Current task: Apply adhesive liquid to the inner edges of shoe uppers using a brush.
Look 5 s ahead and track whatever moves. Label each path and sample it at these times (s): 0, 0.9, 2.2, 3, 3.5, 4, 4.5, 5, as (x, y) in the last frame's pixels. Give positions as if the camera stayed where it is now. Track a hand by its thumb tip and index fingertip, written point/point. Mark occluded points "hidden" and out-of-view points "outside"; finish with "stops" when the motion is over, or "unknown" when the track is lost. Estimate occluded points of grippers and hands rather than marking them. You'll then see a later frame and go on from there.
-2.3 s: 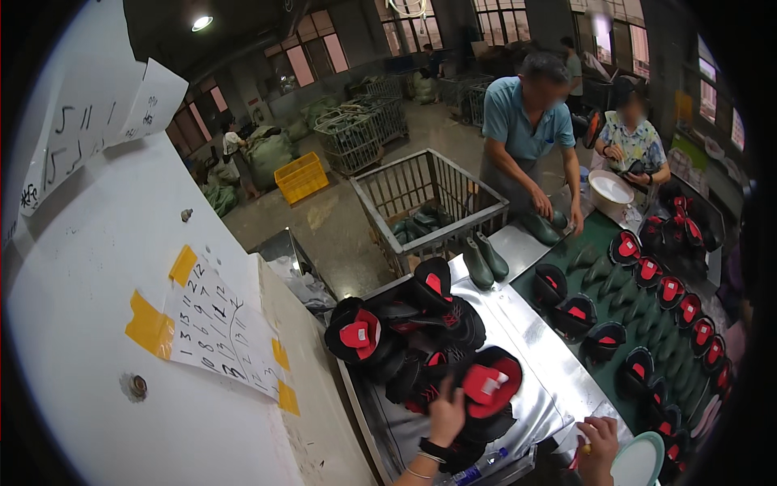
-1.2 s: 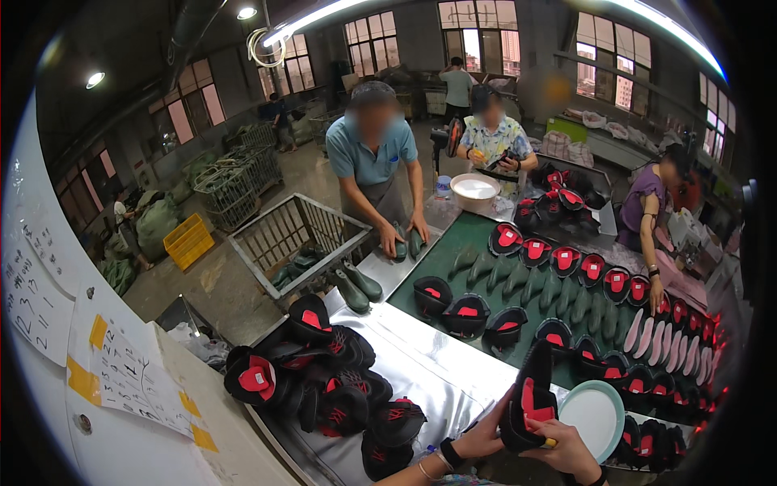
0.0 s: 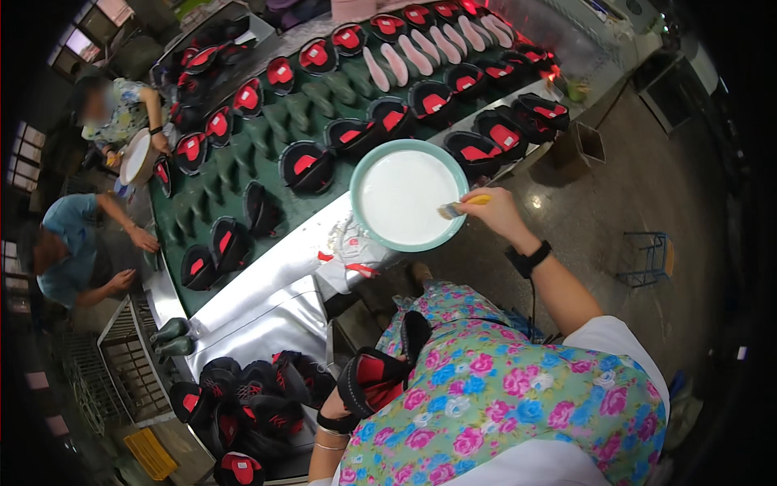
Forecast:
yellow-handled glue brush: (464, 205) (425, 193) (451, 227) (434, 207) (374, 250) (435, 222) (392, 222) (279, 276)
black shoe upper with red lining: (379, 371) (393, 264) (367, 236) (347, 269) (404, 299) (396, 281) (206, 335) (191, 296)
left hand: (367, 372)/(356, 346) (384, 285)/(371, 273) (361, 260)/(343, 246) (336, 289)/(333, 278) (369, 282)/(381, 272) (359, 282)/(371, 283) (219, 349)/(209, 345) (204, 309)/(199, 307)
right hand: (462, 205)/(466, 203) (429, 200)/(424, 190) (452, 220)/(454, 220) (437, 215)/(437, 205) (391, 258)/(378, 247) (432, 215)/(439, 216) (392, 207)/(397, 212) (260, 243)/(268, 245)

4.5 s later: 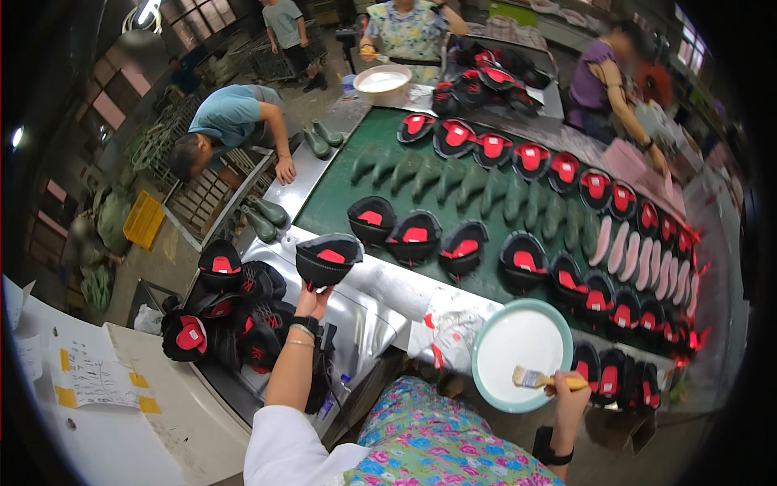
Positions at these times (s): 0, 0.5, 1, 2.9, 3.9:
yellow-handled glue brush: (548, 380) (475, 337) (460, 313) (438, 373) (508, 375)
black shoe upper with red lining: (328, 260) (338, 215) (341, 209) stops
black shoe upper with red lining: (263, 334) (263, 334) (263, 334) (425, 327) (368, 366)
left hand: (321, 278)/(318, 266) (333, 232)/(330, 224) (264, 319)/(265, 316) (396, 363)/(414, 324) (357, 379)/(374, 366)
right hand: (559, 374)/(556, 378) (487, 302)/(487, 307) (469, 286)/(468, 295) (420, 388)/(424, 344) (505, 376)/(509, 374)

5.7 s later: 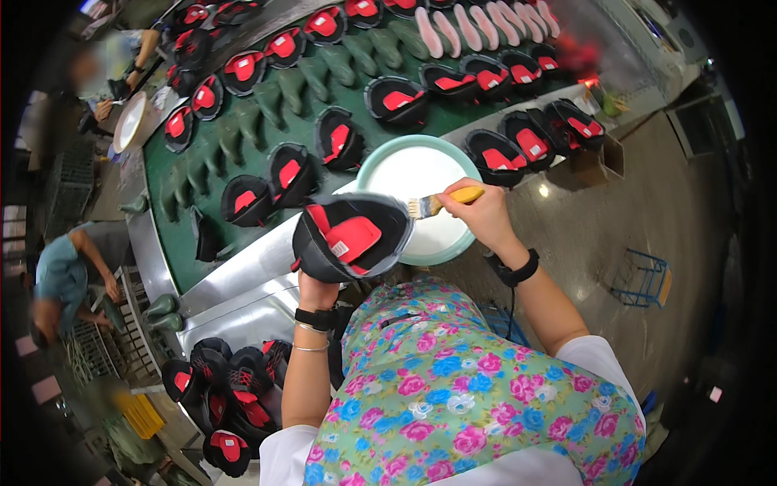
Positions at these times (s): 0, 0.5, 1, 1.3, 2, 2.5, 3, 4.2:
yellow-handled glue brush: (443, 202) (379, 228) (430, 222) (414, 208) (364, 214) (332, 213) (310, 225) (419, 295)
black shoe upper with red lining: (351, 237) (401, 272) (374, 258) (212, 253) (196, 265) (201, 239) stops
black shoe upper with red lining: (249, 374) (249, 374) (249, 374) (249, 374) (249, 374) (249, 374) (260, 389) (345, 318)
left hand: (316, 250)/(326, 234) (366, 250)/(383, 255) (328, 243)/(344, 241) (203, 283)/(204, 264) (204, 281)/(198, 279) (209, 286)/(208, 286) (239, 386)/(240, 393) (332, 295)/(349, 281)
right hand: (443, 200)/(449, 200) (392, 237)/(383, 224) (431, 218)/(433, 217) (420, 198)/(422, 200) (364, 208)/(369, 206) (325, 203)/(333, 196) (302, 207)/(305, 206) (412, 334)/(392, 331)

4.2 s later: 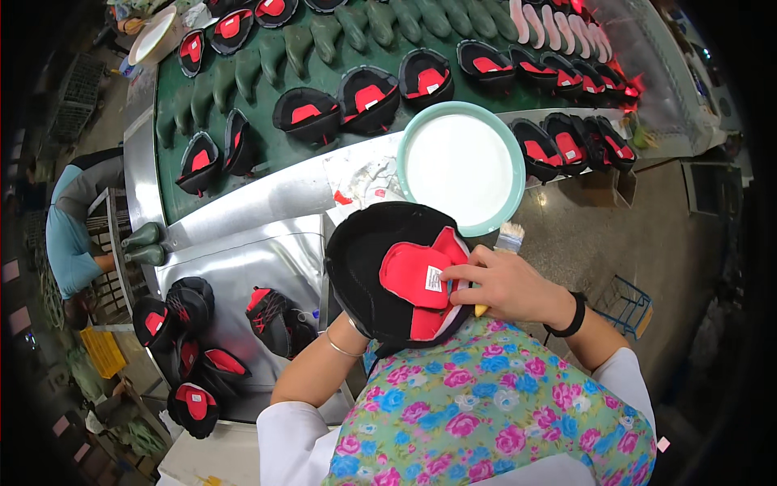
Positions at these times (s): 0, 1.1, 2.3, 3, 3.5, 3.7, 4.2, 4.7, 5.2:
yellow-handled glue brush: (500, 261) (509, 197) (479, 185) (490, 179) (473, 213) (468, 230) (482, 186) (390, 226) (440, 207)
black shoe upper with red lining: (398, 275) (381, 307) (359, 276) (423, 210) (393, 179) (384, 187) (360, 208) (397, 260) (385, 244)
left hand: (389, 244)/(407, 229) (373, 340)/(372, 312) (334, 308)/(334, 289) (394, 217)/(398, 196) (372, 206)/(369, 182) unknown
right hand: (480, 305)/(462, 299) (507, 181)/(507, 189) (476, 187)/(479, 184) (498, 184)/(500, 177) (476, 206)/(479, 213) (472, 223)/(474, 227) (485, 190)/(488, 182) (398, 244)/(390, 227) (434, 197)/(447, 198)

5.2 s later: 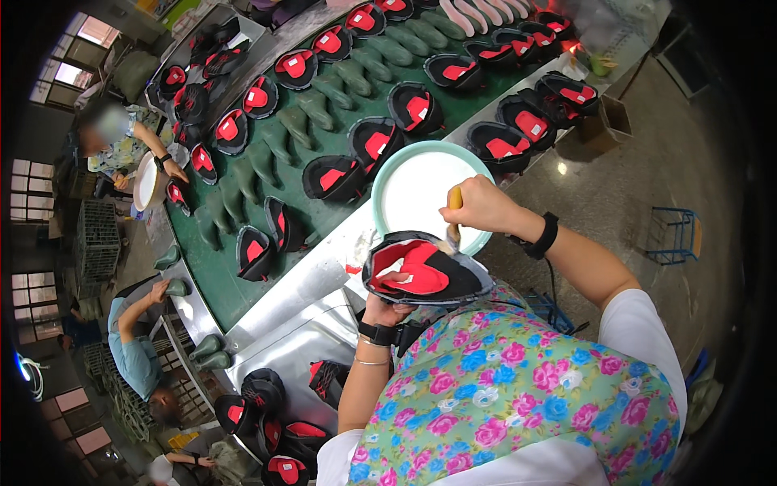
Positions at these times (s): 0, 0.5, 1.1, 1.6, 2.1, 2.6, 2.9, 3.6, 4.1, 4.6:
yellow-handled glue brush: (453, 219) (382, 276) (375, 275) (375, 258) (343, 302) (349, 286) (379, 272) (374, 236) (340, 273) (327, 284)
black shoe upper with red lining: (425, 270) (421, 298) (420, 295) (406, 298) (405, 313) (409, 305) (398, 322) (340, 297) (246, 294) (253, 258)
left hand: (402, 271)/(410, 271) (399, 269)/(402, 256) (394, 274)/(412, 267) (384, 289)/(405, 273) (369, 289)/(402, 277) (391, 296)/(407, 285) (374, 306)/(377, 284) (322, 323)/(331, 301) (255, 307)/(250, 302) (268, 310)/(273, 306)
right hand: (444, 213)/(455, 209) (396, 279)/(380, 271) (391, 287)/(379, 281) (379, 265)/(379, 257) (348, 315)/(336, 310) (357, 299)/(342, 295) (386, 281)/(374, 275) (375, 235)/(377, 227) (344, 273)/(344, 267) (326, 284)/(324, 269)

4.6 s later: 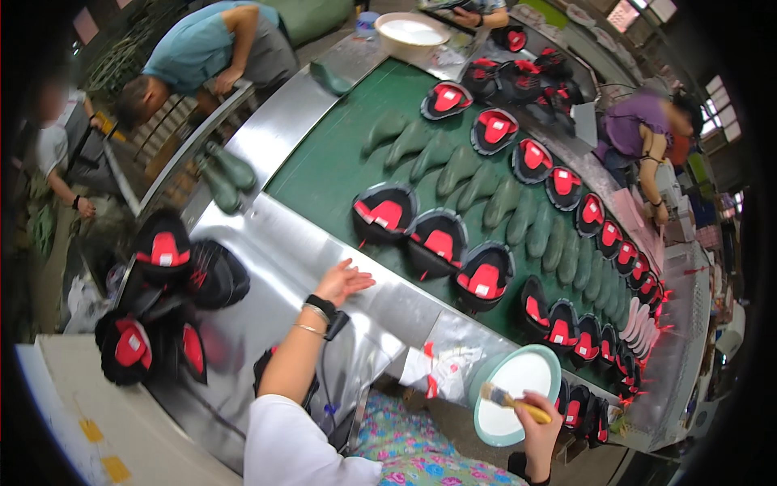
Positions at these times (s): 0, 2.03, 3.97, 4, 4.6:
yellow-handled glue brush: (514, 403) hidden (532, 413) (530, 414) (525, 409)
black shoe upper with red lining: hidden hidden (460, 473) (455, 470) (460, 403)
left hand: (357, 267)/(351, 260) (407, 402)/(434, 402) outside/(458, 476) outside/(451, 478) (449, 408)/(449, 385)

